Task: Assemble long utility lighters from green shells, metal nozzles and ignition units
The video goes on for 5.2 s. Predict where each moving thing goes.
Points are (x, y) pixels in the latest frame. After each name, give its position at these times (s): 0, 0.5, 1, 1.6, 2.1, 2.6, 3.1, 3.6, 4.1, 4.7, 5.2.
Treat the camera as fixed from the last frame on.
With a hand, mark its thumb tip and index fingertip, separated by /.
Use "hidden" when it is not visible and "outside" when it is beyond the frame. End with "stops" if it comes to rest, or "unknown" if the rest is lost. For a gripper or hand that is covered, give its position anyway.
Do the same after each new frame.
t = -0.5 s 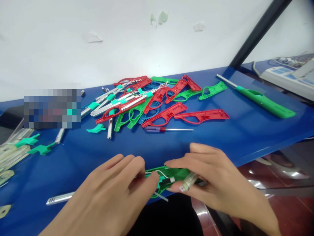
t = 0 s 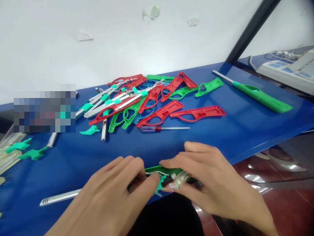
green lighter shell with metal nozzle and ignition unit: (159, 178) (155, 179) (153, 180) (148, 180) (148, 180) (147, 178) (143, 177) (142, 175) stops
clear plastic fuel tank: (181, 180) (180, 180) (189, 183) (180, 183) (178, 184) (178, 188) (175, 188) (174, 189) (170, 194) stops
left hand: (125, 183)/(154, 181) (120, 184)/(152, 174) (116, 182)/(150, 174) (118, 180)/(142, 175) (112, 182)/(141, 174) (113, 179)/(142, 171) (115, 177)/(135, 170) (110, 183)/(130, 170) (114, 179)/(129, 169) (117, 183)/(131, 174) (115, 188)/(132, 176)
right hand: (169, 180)/(161, 167) (166, 185)/(162, 169) (169, 171)/(170, 177) (173, 166)/(166, 175) (174, 165)/(165, 175) (163, 169)/(164, 176) (159, 176)/(161, 178) (158, 176)/(160, 179) (155, 181)/(157, 183) (160, 179)/(157, 183) (165, 177)/(157, 183)

